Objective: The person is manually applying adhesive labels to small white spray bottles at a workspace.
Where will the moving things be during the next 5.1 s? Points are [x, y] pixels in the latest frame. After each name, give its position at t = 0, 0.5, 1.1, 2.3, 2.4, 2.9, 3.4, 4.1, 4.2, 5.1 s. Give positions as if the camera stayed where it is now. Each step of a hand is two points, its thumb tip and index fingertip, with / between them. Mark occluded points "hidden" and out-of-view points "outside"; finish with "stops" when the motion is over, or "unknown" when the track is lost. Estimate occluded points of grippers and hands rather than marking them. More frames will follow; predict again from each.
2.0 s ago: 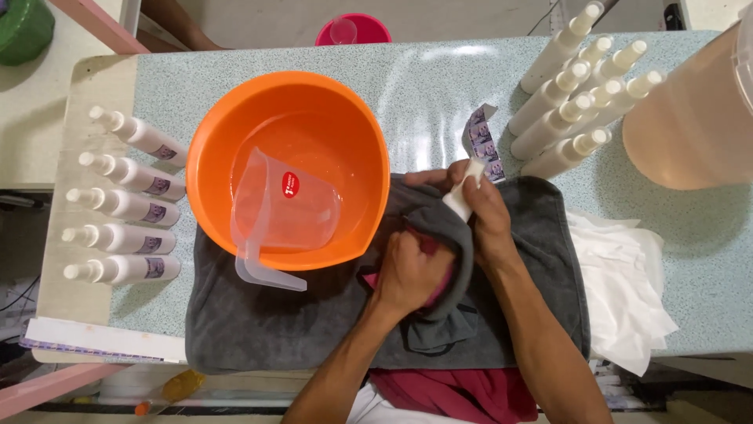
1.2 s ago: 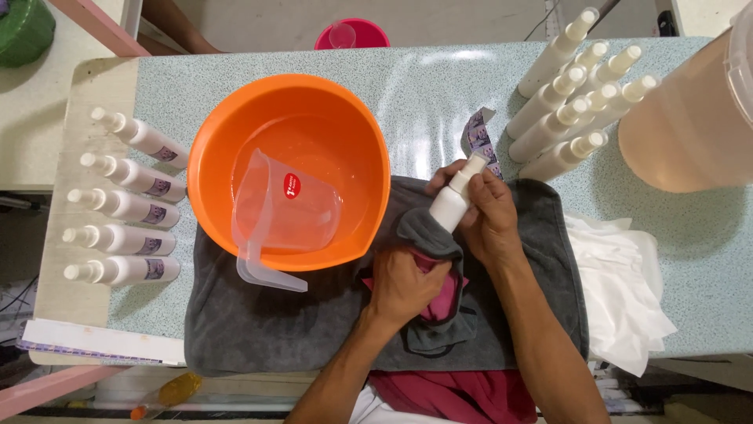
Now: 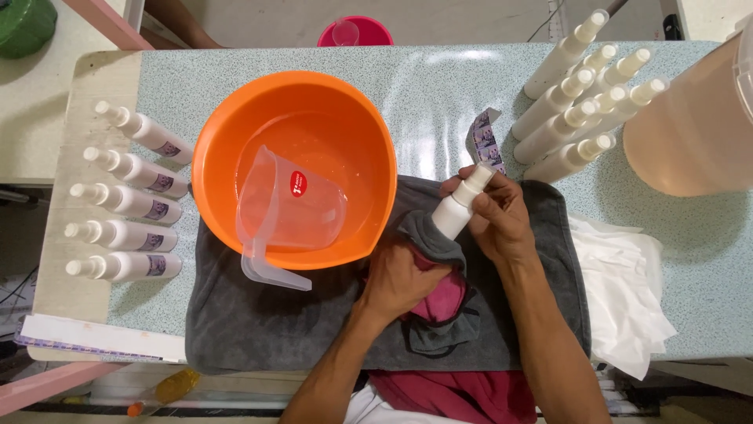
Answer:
white spray bottle: [449, 220] [458, 217] [483, 237] [459, 236] [471, 231] [484, 235] [484, 240] [553, 227] [538, 214] [565, 198]
pink and grey cloth: [439, 286] [439, 280] [437, 300] [434, 282] [439, 284] [427, 297] [436, 294] [436, 294] [444, 296] [443, 306]
white spray pump with dip tube: [475, 181] [481, 180] [516, 194] [481, 207] [495, 200] [507, 188] [495, 189] [608, 169] [581, 152] [628, 151]
left hand: [453, 253]/[433, 252] [443, 254]/[424, 251] [450, 283]/[443, 270] [427, 231]/[435, 236] [441, 238]/[440, 253] [425, 285]/[435, 276] [466, 292]/[460, 267] [465, 338]/[490, 299] [453, 314]/[490, 287] [481, 181]/[516, 159]
right hand: [477, 198]/[461, 172] [479, 189]/[464, 182] [539, 175]/[496, 174] [463, 198]/[427, 177] [487, 181]/[447, 172] [526, 154]/[505, 176] [511, 156]/[492, 180] [590, 159]/[551, 175] [554, 144]/[531, 162] [670, 123]/[603, 157]

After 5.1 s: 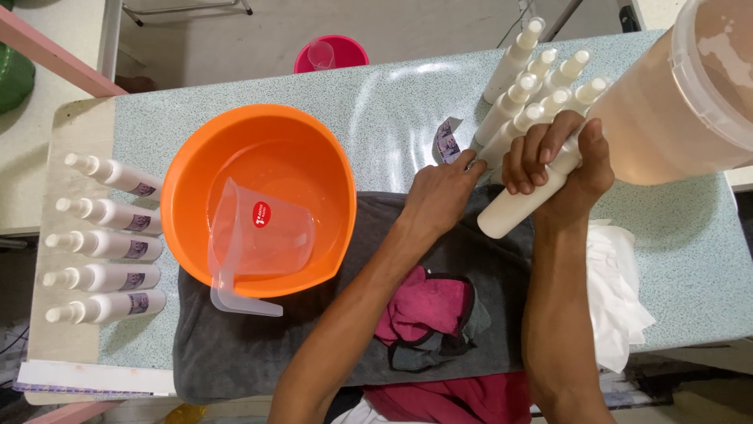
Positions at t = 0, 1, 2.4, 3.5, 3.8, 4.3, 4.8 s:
white spray bottle: [518, 203] [484, 226] [460, 217] [462, 223] stops
strip of purple labels: [448, 144] [439, 189] [422, 177] [422, 183] stops
white spray pump with dip tube: [569, 153] [496, 169] [455, 168] [451, 170] [447, 172] stops
left hand: [451, 189]/[481, 165] [418, 209]/[421, 201] [417, 197]/[418, 183] [418, 199]/[426, 187] [415, 199]/[423, 191] [418, 201]/[423, 197] [417, 202]/[422, 199]
right hand: [602, 124]/[549, 161] [463, 192]/[458, 185] [422, 177]/[433, 196] [419, 172]/[428, 193] [418, 175]/[429, 195] stops

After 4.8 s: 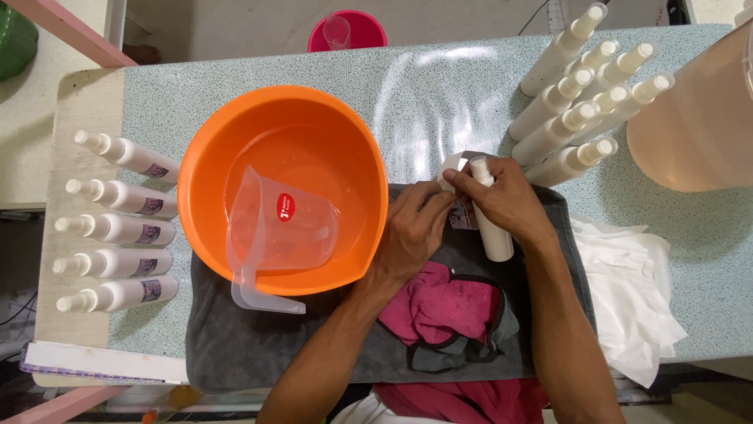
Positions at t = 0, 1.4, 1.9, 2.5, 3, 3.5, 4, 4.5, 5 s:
white spray bottle: [493, 227] [496, 225] [493, 221] [495, 208] [493, 215] [480, 235] [462, 235] [465, 243] [453, 243]
strip of purple labels: [456, 185] [461, 195] [458, 189] [449, 170] stops
white spray pump with dip tube: [479, 170] [491, 168] [501, 154] [506, 142] [503, 150] [480, 172] [472, 187] [478, 193] [466, 189]
left hand: [449, 200]/[456, 197] [452, 199]/[447, 176] [443, 202]/[435, 178] [440, 239]/[436, 234] [477, 329]/[479, 316] [458, 295]/[470, 293] [474, 266]/[458, 213] [452, 262]/[463, 231] [465, 276]/[453, 223]
right hand: [447, 172]/[459, 198] [456, 169]/[467, 196] [478, 141]/[476, 171] [519, 134]/[484, 131] [514, 138]/[477, 140] [491, 164]/[445, 162] [484, 187]/[446, 184] [494, 186]/[457, 196] [482, 182]/[447, 193]

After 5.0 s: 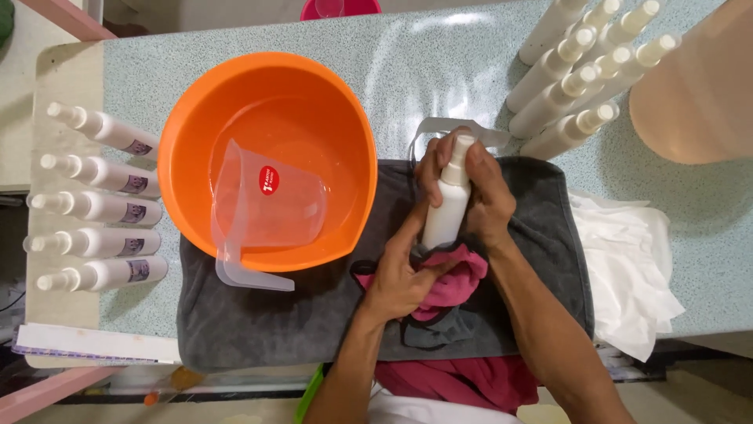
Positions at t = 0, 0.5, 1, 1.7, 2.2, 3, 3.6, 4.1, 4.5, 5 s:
white spray bottle: [446, 216] [430, 213] [453, 216] [516, 195] [527, 196] [525, 200] [431, 187] [428, 191] [429, 200] [434, 205]
pink and grey cloth: [442, 286] [438, 284] [433, 289] [449, 329] stops
strip of purple labels: [426, 130] [426, 130] [426, 130] [426, 130] [439, 147] [480, 175] [497, 150] stops
white spray pump with dip tube: [459, 158] [434, 161] [468, 153] [532, 113] [554, 116] [550, 121] [448, 134] [411, 179] [397, 191] [416, 213]
left hand: [458, 250]/[446, 196] [420, 238]/[440, 230] [419, 248]/[429, 248] [438, 264]/[445, 246] [441, 185]/[427, 155] [498, 240]/[497, 219] [488, 282]/[483, 265] [409, 200]/[410, 146] [415, 206]/[411, 179] [425, 221]/[448, 188]
right hand: [475, 150]/[439, 162] [447, 154]/[413, 170] [491, 134]/[449, 150] [551, 106]/[515, 97] [593, 108]/[531, 100] [581, 125]/[508, 113] [418, 167]/[417, 139] [403, 199]/[403, 177] [402, 228]/[414, 172] [403, 233]/[412, 169]

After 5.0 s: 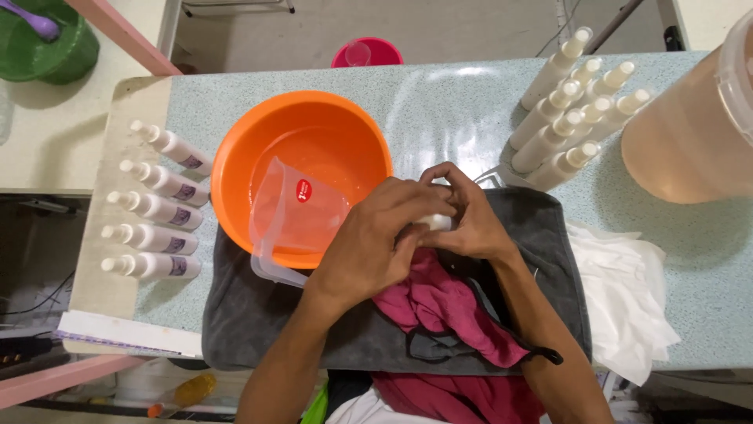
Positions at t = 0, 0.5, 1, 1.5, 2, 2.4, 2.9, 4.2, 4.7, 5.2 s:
white spray bottle: [440, 221] [440, 215] [435, 216] [435, 213] [436, 192] [443, 179] [456, 178] [447, 211] stops
pink and grey cloth: [445, 309] [445, 309] [445, 309] [445, 309] [445, 309] [445, 309] [445, 309] [445, 308] [439, 294] [450, 291]
white spray pump with dip tube: [424, 220] [418, 210] [409, 214] [408, 210] [332, 253] [289, 320] [373, 289] [352, 278] stops
left hand: [431, 228]/[450, 201] [436, 218]/[440, 198] [429, 214]/[424, 197] [417, 204]/[412, 183] [354, 236]/[348, 227] [300, 307]/[299, 294] [358, 279]/[376, 275] [416, 282]/[425, 271] [440, 298]/[428, 264] [420, 289]/[436, 259]
right hand: [412, 244]/[422, 190] [412, 238]/[420, 192] [407, 239]/[417, 195] [405, 231]/[415, 195] [406, 219]/[419, 183] [422, 195]/[432, 165] [461, 167]/[456, 147] [408, 217]/[414, 200] [409, 215]/[412, 206] [409, 215]/[412, 209]

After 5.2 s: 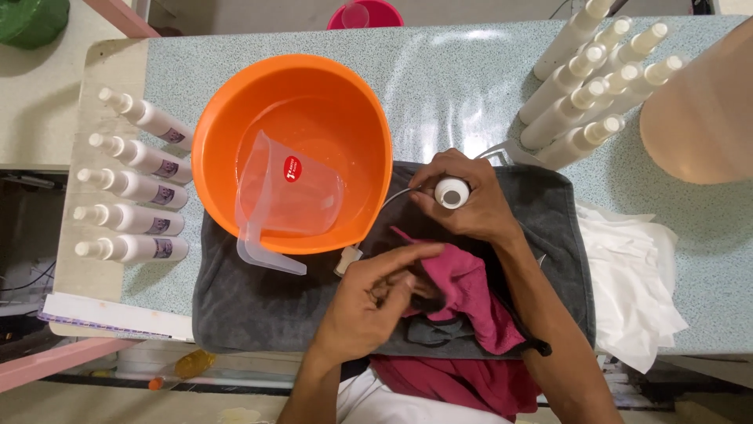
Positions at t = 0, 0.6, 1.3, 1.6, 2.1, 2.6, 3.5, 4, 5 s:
white spray bottle: [452, 192] [458, 200] [449, 207] [449, 205] [455, 209] [465, 205] [452, 197] [456, 208] [446, 218]
pink and grey cloth: [459, 294] [473, 281] [469, 285] [470, 290] [473, 282] [490, 291] [461, 289] stops
left hand: [421, 278]/[439, 246] [438, 225]/[441, 233] [424, 232]/[442, 250] [433, 244]/[454, 244] [436, 226]/[455, 212] [443, 245]/[455, 221] [449, 225]/[444, 204] [436, 238]/[444, 220] [432, 242]/[439, 225]
right hand: [410, 196]/[413, 189] [418, 198]/[413, 157] [415, 193]/[401, 165] [412, 200]/[402, 164] [414, 213]/[403, 161] [424, 216]/[418, 147] [435, 168]/[428, 137] [419, 219]/[426, 189] [420, 219]/[440, 214]

